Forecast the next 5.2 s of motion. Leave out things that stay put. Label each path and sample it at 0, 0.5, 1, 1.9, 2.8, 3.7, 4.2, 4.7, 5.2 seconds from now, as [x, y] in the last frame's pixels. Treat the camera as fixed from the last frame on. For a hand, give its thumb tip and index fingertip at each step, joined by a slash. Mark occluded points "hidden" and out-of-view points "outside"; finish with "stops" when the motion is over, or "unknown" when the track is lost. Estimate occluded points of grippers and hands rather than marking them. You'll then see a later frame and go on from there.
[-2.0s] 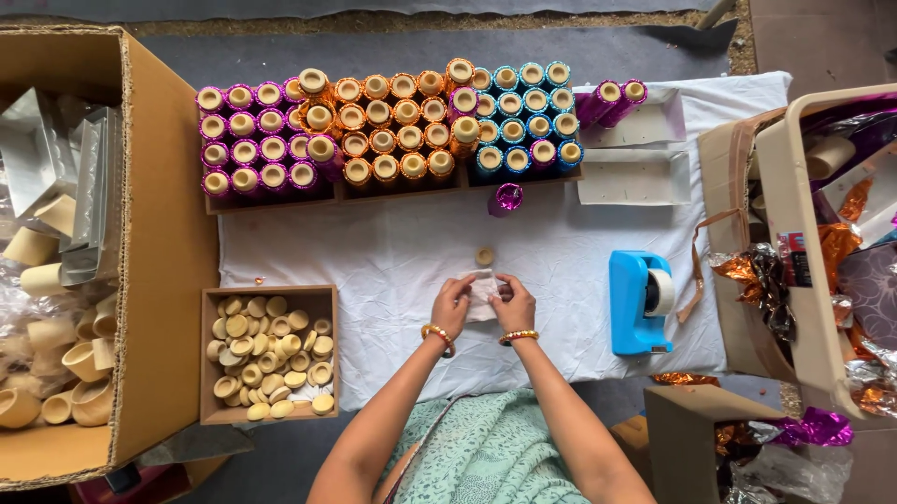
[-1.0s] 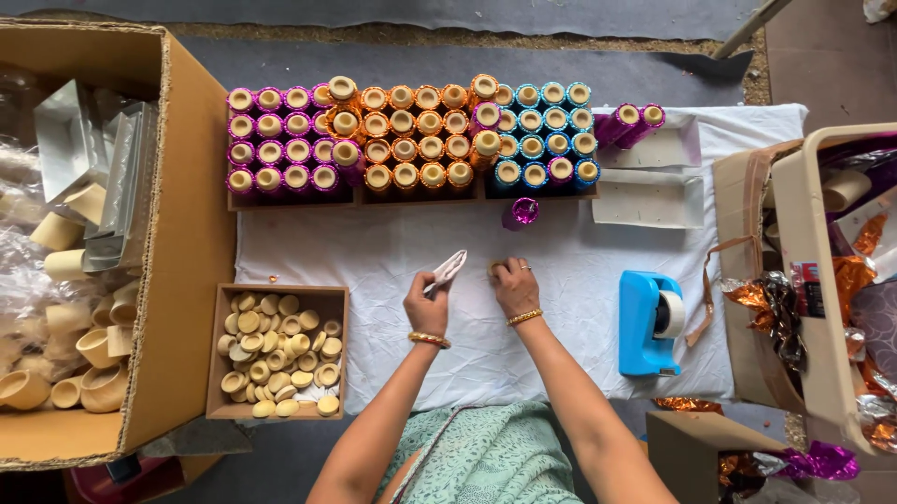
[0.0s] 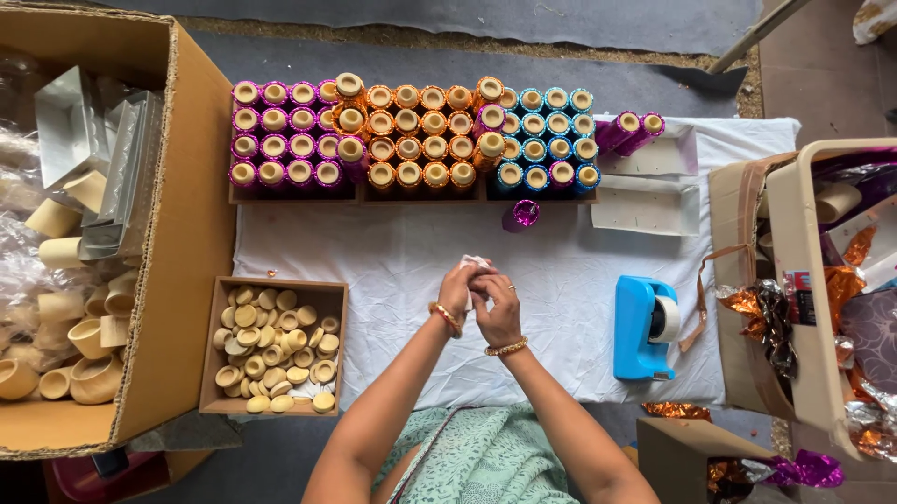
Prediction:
small pale pink cloth: [475, 265] [473, 271] [472, 271] [453, 286] [402, 282] [416, 295] stops
round wooden cap: hidden hidden [466, 282] [436, 309] hidden [493, 255] [512, 245] [533, 233] [529, 209]
left hand: [471, 264]/[487, 263] [469, 267]/[487, 261] [461, 267]/[492, 261] [440, 282]/[467, 274] [416, 308]/[401, 276] [322, 308]/[320, 312] [354, 335]/[354, 332] [428, 331]/[429, 327] [468, 342]/[468, 335]
right hand: [476, 291]/[475, 286] [473, 301]/[472, 297] [471, 294]/[473, 291] [439, 322]/[449, 315] [474, 298]/[481, 262] [477, 345]/[462, 324] [485, 279]/[481, 254] [531, 244]/[534, 225] [529, 220]/[527, 202]

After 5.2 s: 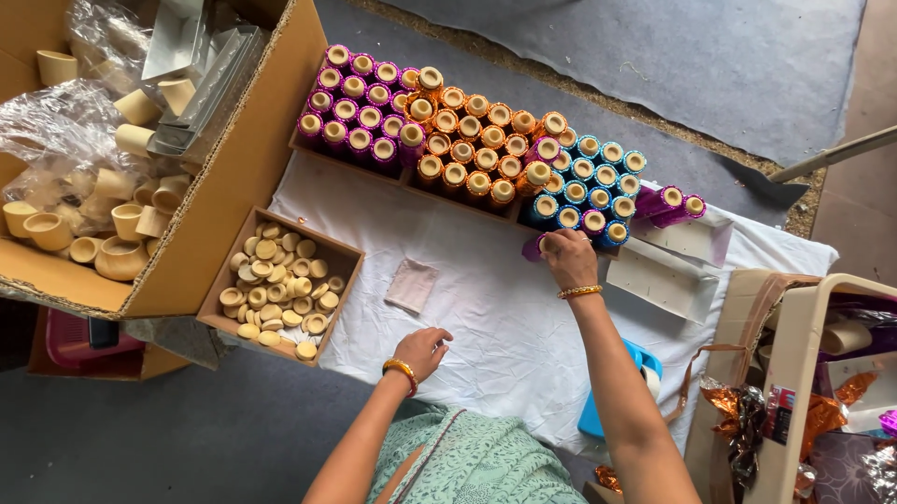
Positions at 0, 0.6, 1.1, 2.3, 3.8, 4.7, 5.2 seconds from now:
round wooden cap: [547, 244] hidden hidden [644, 279] [722, 210] [727, 222] [727, 222]
purple foil-wrapped tube: [537, 248] [537, 248] [541, 251] [624, 281] [706, 218] [708, 228] [708, 228]
left hand: [447, 346]/[448, 340] [445, 347]/[446, 340] [446, 348]/[447, 339] [436, 340]/[404, 291] [444, 338]/[398, 291] [444, 341]/[398, 293] [447, 331]/[405, 284]
right hand: [542, 254]/[547, 236] [548, 242]/[545, 238] [551, 247]/[547, 248] [620, 288]/[649, 255] [702, 227]/[728, 199] [690, 237]/[744, 199] [525, 337]/[525, 303]

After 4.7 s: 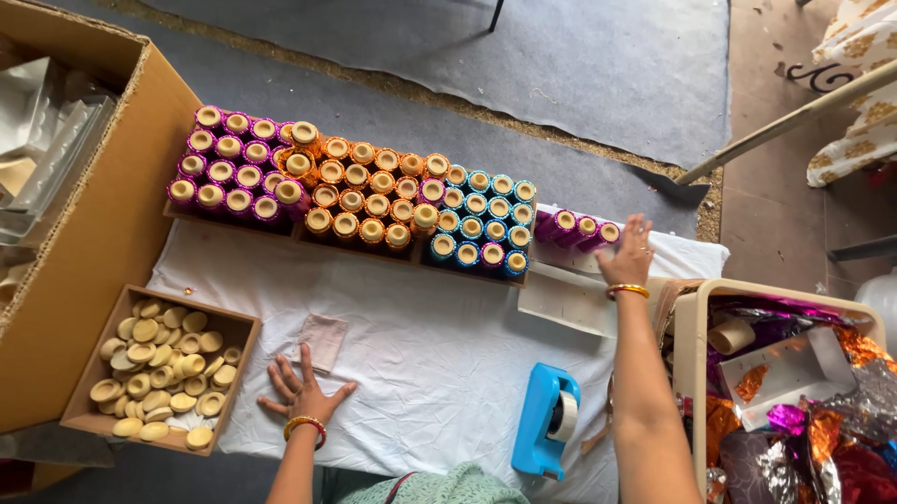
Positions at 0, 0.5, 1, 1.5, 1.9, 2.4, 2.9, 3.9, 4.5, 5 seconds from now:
left hand: [358, 388]/[304, 344] [359, 378]/[310, 334] [409, 446]/[417, 425] [325, 366]/[333, 333] [331, 367]/[337, 354] [343, 360]/[356, 357] [332, 363]/[334, 374] outside outside outside
right hand: [589, 254]/[630, 214] [438, 374]/[433, 340] [403, 386]/[393, 356] [378, 371]/[382, 354] [360, 372]/[363, 371] [331, 371]/[329, 367] [317, 390]/[306, 378] [359, 391]/[355, 356] [377, 405]/[374, 363] [380, 404]/[378, 362]

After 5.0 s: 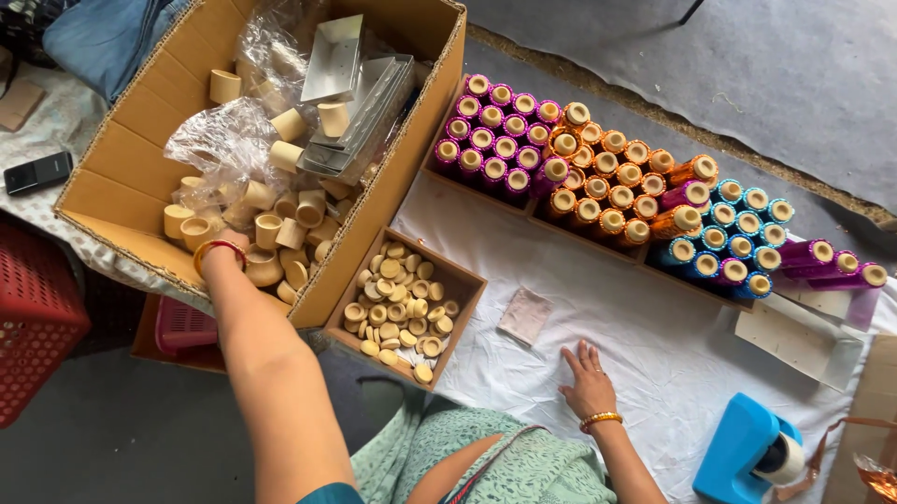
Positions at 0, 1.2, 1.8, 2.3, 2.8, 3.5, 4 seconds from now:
plain wooden tube: hidden hidden hidden [217, 217] [584, 365] [680, 365] [665, 362]
left hand: [233, 228]/[229, 219] [207, 191]/[188, 186] unknown
right hand: [561, 391]/[564, 350] [557, 387]/[559, 347] [554, 389]/[555, 350] [560, 390]/[558, 350] [572, 395]/[595, 350] [670, 364]/[700, 344] [661, 362]/[682, 355]

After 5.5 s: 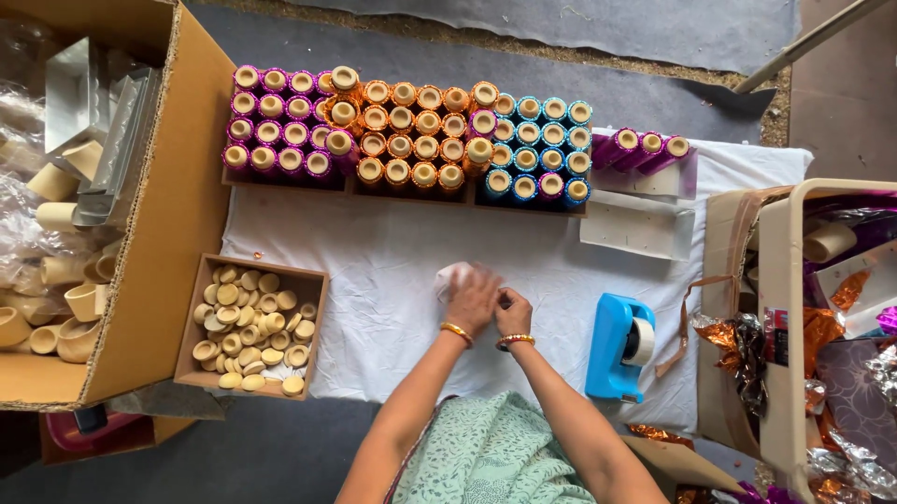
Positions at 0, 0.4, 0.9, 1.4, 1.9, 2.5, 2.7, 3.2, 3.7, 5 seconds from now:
small pale pink cloth: [453, 279] [474, 277] [473, 278] [503, 269] [503, 277] [495, 270] [469, 283] [472, 286] [486, 281] [445, 283]
plain wooden tube: [498, 297] [487, 287] [481, 289] [494, 285] [473, 278] [488, 285] [475, 292] [477, 294] [487, 288] [489, 289]
left hand: [490, 292]/[492, 274] [461, 293]/[483, 273] [480, 279]/[481, 275] [495, 266]/[497, 270] [495, 273]/[502, 272] [486, 268]/[491, 269] [467, 278]/[470, 276] [471, 278]/[475, 277] [482, 274]/[487, 271] [480, 281]/[484, 276]

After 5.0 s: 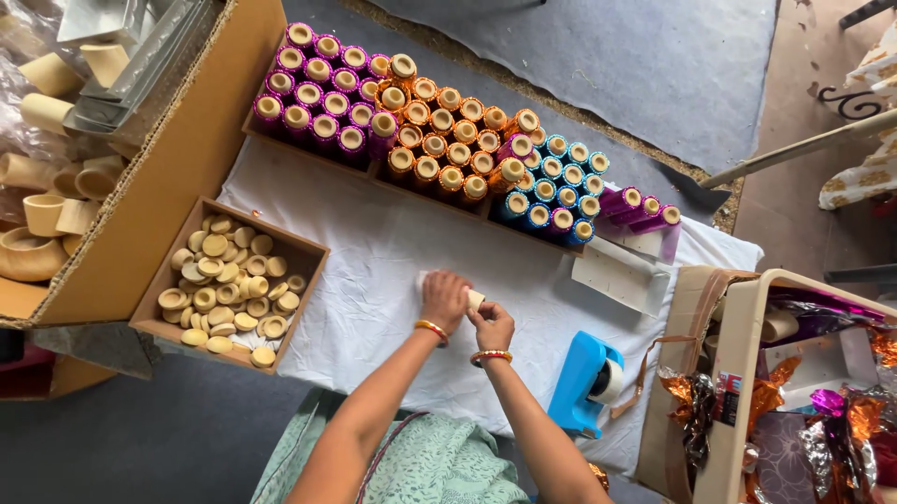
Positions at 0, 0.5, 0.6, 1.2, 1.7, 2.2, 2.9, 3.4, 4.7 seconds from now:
small pale pink cloth: [425, 283] [463, 288] [434, 284] [465, 285] [460, 292] [460, 286] [459, 299] [473, 295] [454, 294]

